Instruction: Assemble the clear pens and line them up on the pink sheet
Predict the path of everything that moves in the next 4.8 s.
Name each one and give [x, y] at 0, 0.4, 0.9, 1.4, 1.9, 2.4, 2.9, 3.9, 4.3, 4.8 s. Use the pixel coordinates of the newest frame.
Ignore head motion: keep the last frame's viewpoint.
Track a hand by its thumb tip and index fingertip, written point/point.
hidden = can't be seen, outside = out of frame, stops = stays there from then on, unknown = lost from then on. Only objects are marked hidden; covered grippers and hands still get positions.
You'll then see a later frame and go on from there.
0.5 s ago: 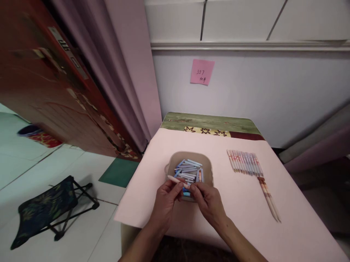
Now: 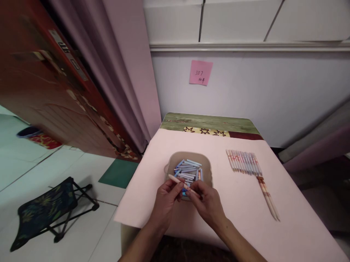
beige pen with orange-brown band: [182, 185] [182, 187] [176, 193] [161, 188] [155, 190] [159, 190] [165, 192] [190, 219] [192, 237] [189, 250]
small brown pen topper: hidden hidden [172, 181] [172, 181] [172, 181] [175, 179] [177, 177] [202, 208] [203, 250] [189, 246]
left hand: [183, 183]/[184, 181] [182, 186]/[183, 184] [172, 196]/[164, 180] [165, 196]/[166, 194] [160, 190]/[162, 190] [161, 187]/[166, 187] [169, 192]/[170, 190] [196, 227]/[194, 218] [197, 253]/[194, 239] [197, 260]/[194, 242]
right hand: [188, 192]/[190, 195] [187, 195]/[190, 195] [183, 199]/[185, 202] [205, 169]/[203, 170] [187, 181]/[189, 178] [176, 180]/[177, 180] [178, 174]/[177, 172] [204, 196]/[198, 183] [203, 222]/[197, 207] [203, 252]/[202, 235]

